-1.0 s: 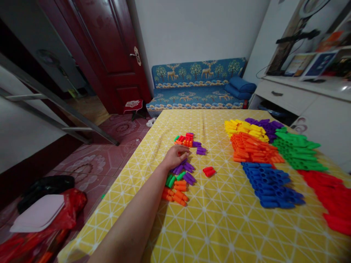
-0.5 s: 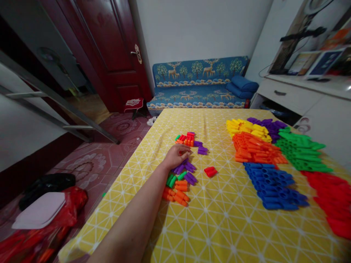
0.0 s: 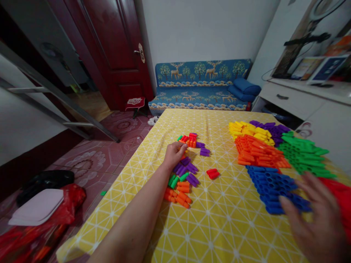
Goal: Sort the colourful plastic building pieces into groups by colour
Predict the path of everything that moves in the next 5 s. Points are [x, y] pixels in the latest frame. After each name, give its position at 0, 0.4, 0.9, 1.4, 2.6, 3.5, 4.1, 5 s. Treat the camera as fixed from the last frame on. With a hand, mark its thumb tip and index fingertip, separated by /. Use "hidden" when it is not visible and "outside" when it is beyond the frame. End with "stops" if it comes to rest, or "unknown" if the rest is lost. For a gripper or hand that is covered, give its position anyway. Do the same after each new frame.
purple plastic building piece: [205, 153] [201, 152] [196, 152] [191, 148] hidden hidden hidden hidden
bunch of purple building pieces: [192, 175] [192, 175] [192, 175] [192, 175] [192, 175] [195, 152] [192, 149] [204, 146]
green single-tube building piece: [184, 177] [184, 177] [184, 177] [184, 177] [184, 177] [199, 151] [195, 171] [195, 171]
left hand: [186, 145]/[187, 148] [187, 145]/[187, 149] [195, 155]/[195, 144] [195, 151]/[195, 145] [188, 143]/[191, 149] [196, 154]/[196, 146] [195, 152]/[194, 145] [189, 145]/[191, 155]
right hand: [284, 197]/[292, 178] [196, 154]/[200, 140] [197, 146]/[195, 144] [193, 149]/[193, 143] unknown

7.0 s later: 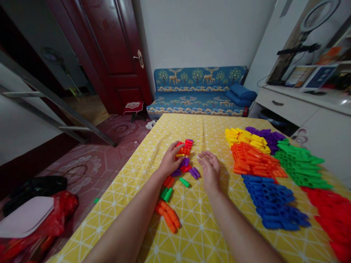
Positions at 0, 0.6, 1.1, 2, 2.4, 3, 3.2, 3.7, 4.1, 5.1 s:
red plastic building piece: [188, 145] [190, 150] [192, 156] [196, 159] [197, 157] [195, 158] [197, 158] [292, 171] [339, 199] hidden
left hand: [184, 156]/[185, 144] [189, 153]/[194, 151] [189, 161]/[193, 151] [187, 160]/[196, 155] [187, 158]/[193, 150] [190, 157]/[192, 155] [192, 158]/[193, 157] [191, 157]/[192, 156] [191, 157]/[192, 156] [193, 159]/[193, 151]
right hand: [202, 157]/[204, 152] [201, 156]/[201, 152] [192, 162]/[193, 150] [198, 158]/[200, 150] [198, 157]/[199, 154] [196, 159]/[198, 152] [198, 159]/[199, 153] [301, 172]/[302, 166] [349, 197]/[349, 197] [193, 165]/[190, 156]

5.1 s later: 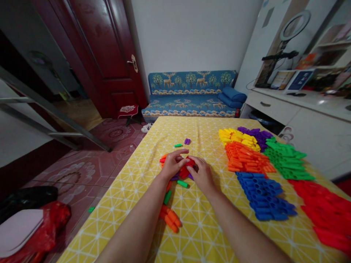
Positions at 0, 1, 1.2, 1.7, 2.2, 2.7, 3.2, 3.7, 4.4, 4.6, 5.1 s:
red plastic building piece: [189, 164] [293, 202] [347, 212] hidden hidden hidden hidden hidden hidden hidden hidden
purple plastic building piece: hidden [194, 176] [194, 176] [194, 176] [192, 173] [190, 170] [196, 175] [208, 187] [333, 201] [326, 201] [304, 199]
green single-tube building piece: [183, 184] [183, 184] [183, 184] [183, 184] [188, 177] hidden hidden hidden hidden hidden hidden
left hand: [189, 159]/[189, 152] [186, 159]/[188, 157] [186, 158]/[188, 157] [186, 158]/[187, 157] [156, 145]/[162, 145] [181, 158]/[179, 153] [195, 181]/[199, 169] [202, 188]/[209, 183] [206, 188]/[211, 183] [205, 189]/[211, 183] [210, 193]/[215, 186]
right hand: [190, 165]/[187, 157] [291, 210]/[292, 195] [339, 214]/[338, 198] [228, 200]/[226, 180] [185, 176]/[185, 163] [191, 173]/[188, 163] [201, 181]/[194, 170] [210, 188]/[207, 182] [334, 204]/[334, 194] [331, 204]/[326, 196] [318, 204]/[321, 197]

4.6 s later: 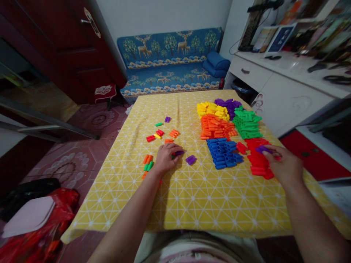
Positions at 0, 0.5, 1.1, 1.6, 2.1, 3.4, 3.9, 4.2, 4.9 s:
purple plastic building piece: [264, 150] [251, 151] [254, 148] [235, 101] [231, 98] [233, 98] [230, 100] hidden hidden
green single-tube building piece: hidden hidden [169, 162] [169, 162] [169, 162] [169, 162] [169, 162] [169, 162] [171, 154]
left hand: [180, 156]/[185, 151] [183, 158]/[187, 153] [193, 159]/[197, 156] [194, 158]/[197, 156] [192, 160]/[197, 152] [193, 151]/[195, 141] [192, 149]/[194, 141] [192, 149]/[194, 142] [176, 162]/[178, 148]
right hand: [265, 151]/[264, 147] [258, 153]/[261, 148] [255, 149]/[255, 146] [234, 102]/[235, 99] [228, 99]/[228, 96] [232, 98]/[233, 96] [229, 96]/[228, 98] [220, 103]/[219, 102] [189, 145]/[189, 141]

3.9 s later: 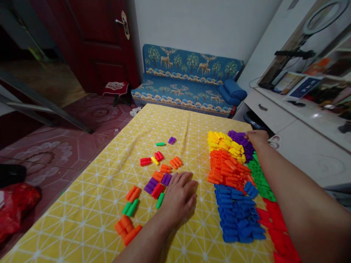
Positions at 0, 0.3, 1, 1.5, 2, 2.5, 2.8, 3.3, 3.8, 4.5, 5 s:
purple plastic building piece: [166, 179] [166, 179] [166, 179] [166, 179] [175, 176] [196, 174] [196, 171] [181, 173] [187, 176] [252, 141] hidden
green single-tube building piece: [160, 200] [160, 200] [166, 194] [171, 189] [159, 170] stops
left hand: [195, 196]/[200, 184] [195, 195]/[199, 185] [169, 219]/[178, 195] [169, 188]/[167, 167] [160, 167]/[161, 159] [193, 174]/[200, 165] [184, 164]/[186, 163] [177, 174]/[182, 165] [172, 173]/[177, 163] [176, 173]/[182, 171] [175, 174]/[182, 171]
right hand: [247, 133]/[245, 135] [238, 140]/[236, 139] [193, 191]/[192, 183] [180, 192]/[186, 173] [175, 174]/[172, 170] [192, 170]/[193, 163] [195, 171]/[196, 162] [183, 170]/[181, 167] [184, 173]/[185, 163] [246, 144]/[253, 141] [211, 188]/[206, 181]

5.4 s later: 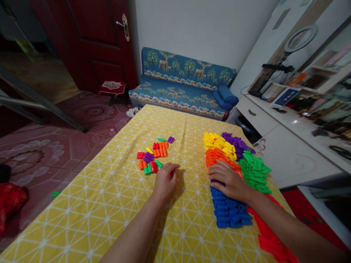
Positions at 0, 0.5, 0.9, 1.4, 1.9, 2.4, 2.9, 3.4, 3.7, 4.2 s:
purple two-tube building piece: [171, 140] [171, 140] [171, 140] [171, 140] [171, 140] [171, 140] [171, 140] [171, 140] [172, 140] [174, 153]
left hand: [175, 170]/[181, 167] [173, 168]/[179, 164] [175, 166]/[178, 163] [175, 172]/[182, 169] [172, 170]/[175, 169] [173, 166]/[177, 163] [171, 168]/[176, 166] [171, 153]/[170, 149] [173, 146]/[173, 137] [170, 160]/[175, 160]
right hand: [212, 184]/[208, 181] [184, 179]/[183, 168] [181, 169]/[183, 161] [178, 172]/[177, 165] [177, 171]/[176, 164] [179, 169]/[180, 164] [175, 172]/[176, 165] [179, 168]/[182, 162] stops

